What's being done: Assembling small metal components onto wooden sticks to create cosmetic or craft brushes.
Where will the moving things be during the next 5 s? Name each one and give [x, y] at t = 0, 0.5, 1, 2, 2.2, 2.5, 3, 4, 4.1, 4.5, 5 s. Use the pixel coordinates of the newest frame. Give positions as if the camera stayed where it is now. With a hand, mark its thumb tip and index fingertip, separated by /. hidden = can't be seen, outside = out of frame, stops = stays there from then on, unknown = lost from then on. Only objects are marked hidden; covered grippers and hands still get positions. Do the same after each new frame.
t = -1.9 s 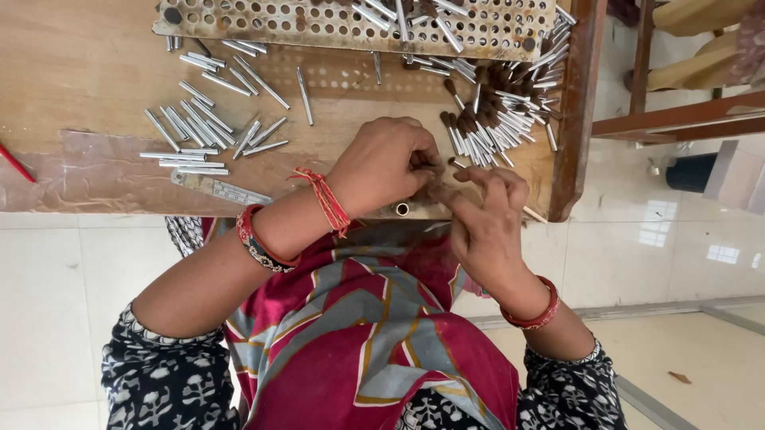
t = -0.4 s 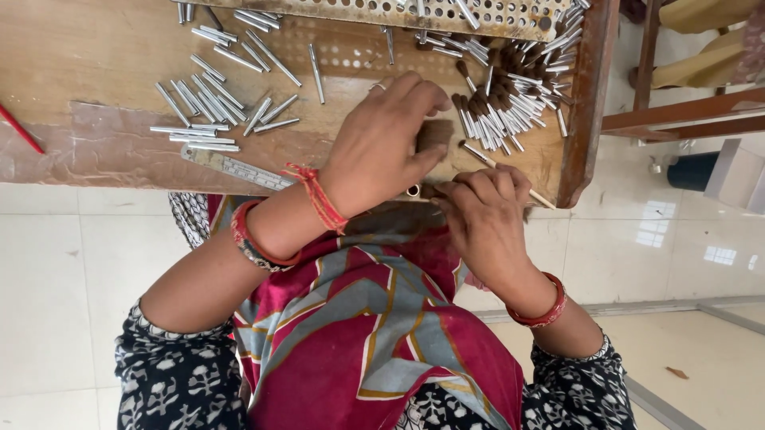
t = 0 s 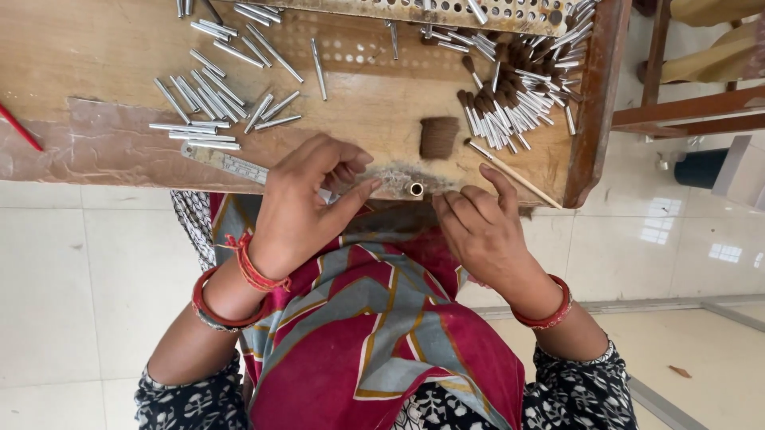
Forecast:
small brass cup: [416, 189] [416, 189] [416, 189] [416, 189] [416, 189] [415, 206] [426, 200] [417, 193] [418, 195] stops
small tuft of brown bristles: hidden [423, 234] [421, 235] hidden hidden hidden hidden hidden hidden hidden [420, 208]
left hand: [375, 187]/[363, 161] [416, 240]/[417, 228] [421, 244]/[422, 243] [408, 210]/[418, 190] [409, 209]/[418, 188] [408, 213]/[412, 156] [395, 215]/[398, 154] [412, 209]/[405, 191] [411, 206]/[405, 190] [407, 211]/[406, 190] [417, 227]/[404, 195]
right hand: [445, 210]/[437, 193] [435, 238]/[434, 233] [432, 248]/[430, 234] [436, 210]/[433, 194] [429, 213]/[432, 183] [427, 224]/[429, 194] [423, 202]/[424, 183] [423, 206]/[420, 184] [425, 205]/[422, 182] [420, 214]/[417, 178] [441, 203]/[438, 193]

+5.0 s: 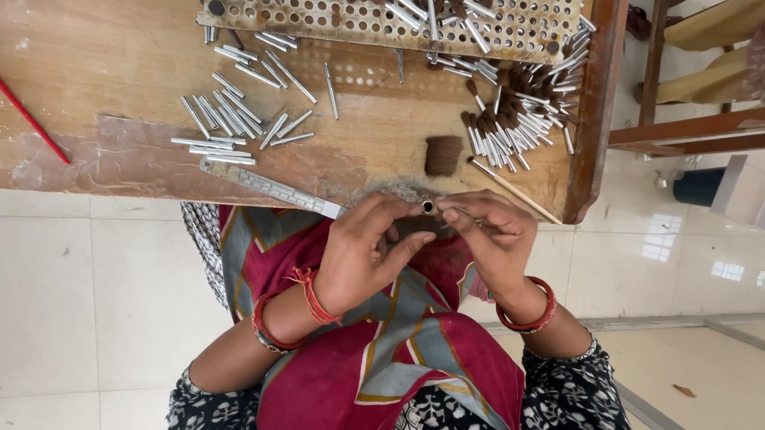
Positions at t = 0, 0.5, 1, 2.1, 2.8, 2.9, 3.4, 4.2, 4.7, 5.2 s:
small tuft of brown bristles: [428, 220] [432, 244] [424, 249] hidden [435, 241] [433, 249] [434, 248] hidden hidden hidden
left hand: [425, 237]/[413, 206] [423, 247]/[432, 247] [414, 249]/[415, 248] [243, 120]/[244, 120] [406, 236]/[415, 231] [408, 236]/[412, 228] [413, 237]/[413, 232] [406, 231]/[405, 224] [411, 235]/[410, 226] [405, 232]/[410, 222]
right hand: [447, 214]/[444, 206] [447, 247]/[443, 238] [440, 258]/[431, 228] [443, 243]/[433, 231] [454, 242]/[453, 236] [452, 246]/[451, 238] [442, 247]/[446, 238] [430, 247]/[426, 220] [440, 256]/[438, 233] [434, 252]/[453, 221]

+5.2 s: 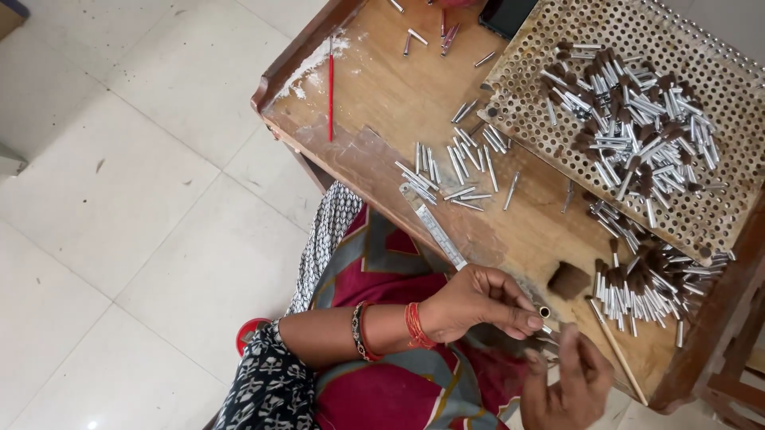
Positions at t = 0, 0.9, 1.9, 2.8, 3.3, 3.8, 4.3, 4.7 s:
silver metal ferrule: [544, 328] [526, 293] [539, 309] [542, 328] [546, 336] [536, 330] [492, 303] [483, 293]
thin wooden stick with dark tip: [617, 350] [613, 347] [566, 364] [619, 344] stops
left hand: [526, 314]/[529, 310] [524, 293]/[528, 288] [535, 311]/[534, 304] [537, 338]/[536, 327] [540, 344]/[545, 332] [515, 339]/[523, 318] [461, 280]/[470, 265] [443, 271]/[462, 257]
right hand: [531, 348]/[568, 329] [609, 344]/[620, 327] [557, 353]/[559, 331] [549, 332]/[554, 327] [556, 334]/[560, 336] [530, 338]/[537, 335] [499, 319]/[500, 300] [487, 310]/[487, 292]

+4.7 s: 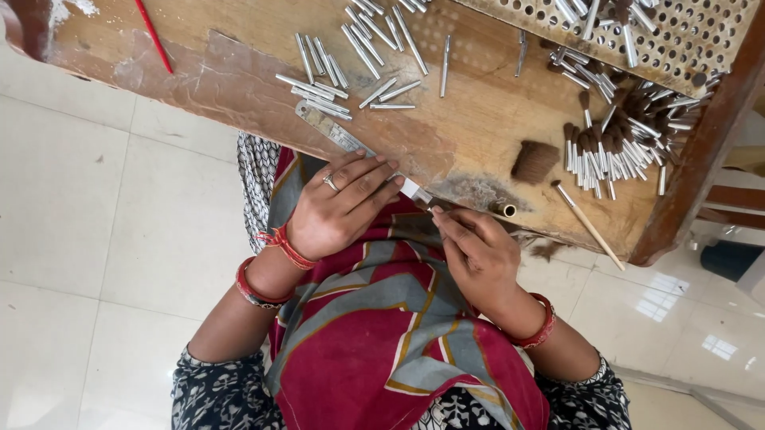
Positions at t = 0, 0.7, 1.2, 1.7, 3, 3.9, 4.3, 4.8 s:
small brass cup: [508, 210] [508, 210] [508, 210] [508, 210] [448, 129] [454, 100] stops
small tuft of brown bristles: [423, 204] [430, 213] [475, 228] hidden hidden hidden hidden hidden
silver metal ferrule: [434, 211] [438, 224] [469, 239] hidden hidden hidden hidden hidden
steel ruler: [365, 155] [365, 156] [374, 137] stops
left hand: [380, 202]/[398, 179] [424, 225]/[416, 196] [459, 244]/[464, 233] [466, 259]/[469, 250] [448, 144]/[444, 125] [376, 49]/outside [378, 34]/outside [372, 20]/outside
right hand: [444, 227]/[438, 211] [440, 232]/[449, 221] [489, 236]/[493, 218] [479, 241]/[480, 241] [444, 205]/[444, 180] unknown

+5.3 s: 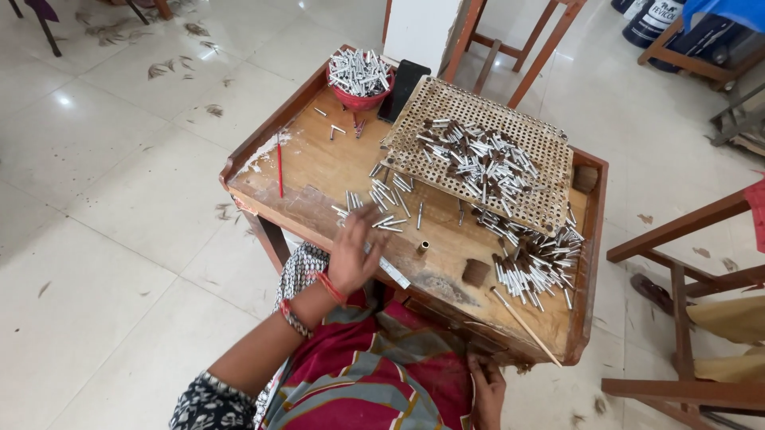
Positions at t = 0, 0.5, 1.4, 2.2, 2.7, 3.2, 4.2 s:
bunch of bristle-tipped silver ferrules: [530, 274] [530, 274] [530, 274] [530, 274] [530, 274] [530, 274] [561, 272]
left hand: [388, 234]/[381, 214] [471, 361]/[461, 386] [462, 366]/[459, 375] [459, 365]/[453, 366] [463, 367]/[458, 369] [453, 343]/[440, 349] [443, 344]/[433, 345]
right hand: [476, 359]/[470, 353] [440, 409]/[418, 403] [410, 414]/[399, 402] [413, 398]/[407, 390] [414, 401]/[407, 394] [504, 326]/[504, 320] [553, 309]/[555, 304]

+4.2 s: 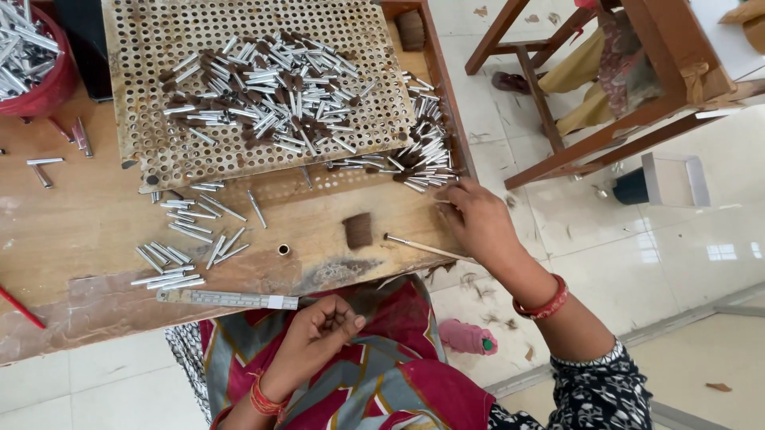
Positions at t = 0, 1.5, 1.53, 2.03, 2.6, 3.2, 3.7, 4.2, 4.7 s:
brown bristle bundle: [357, 231] [357, 231] [357, 231] [357, 231] [357, 231] [357, 231] [357, 231] [357, 238] [350, 250]
thin wooden stick with dark tip: [430, 248] [431, 266] [434, 262] [396, 223] stops
left hand: [361, 321]/[353, 326] [404, 274]/[414, 258] [409, 269]/[416, 256] [409, 312]/[412, 279] outside outside outside [298, 300]/[310, 244] [327, 265]/[320, 219]
right hand: [441, 207]/[439, 199] [431, 302]/[421, 285] [433, 302]/[422, 288] [433, 308]/[442, 290] [459, 338]/[460, 324] [469, 333]/[468, 326] [427, 307]/[421, 299] [364, 260]/[344, 217] [398, 247]/[375, 198]

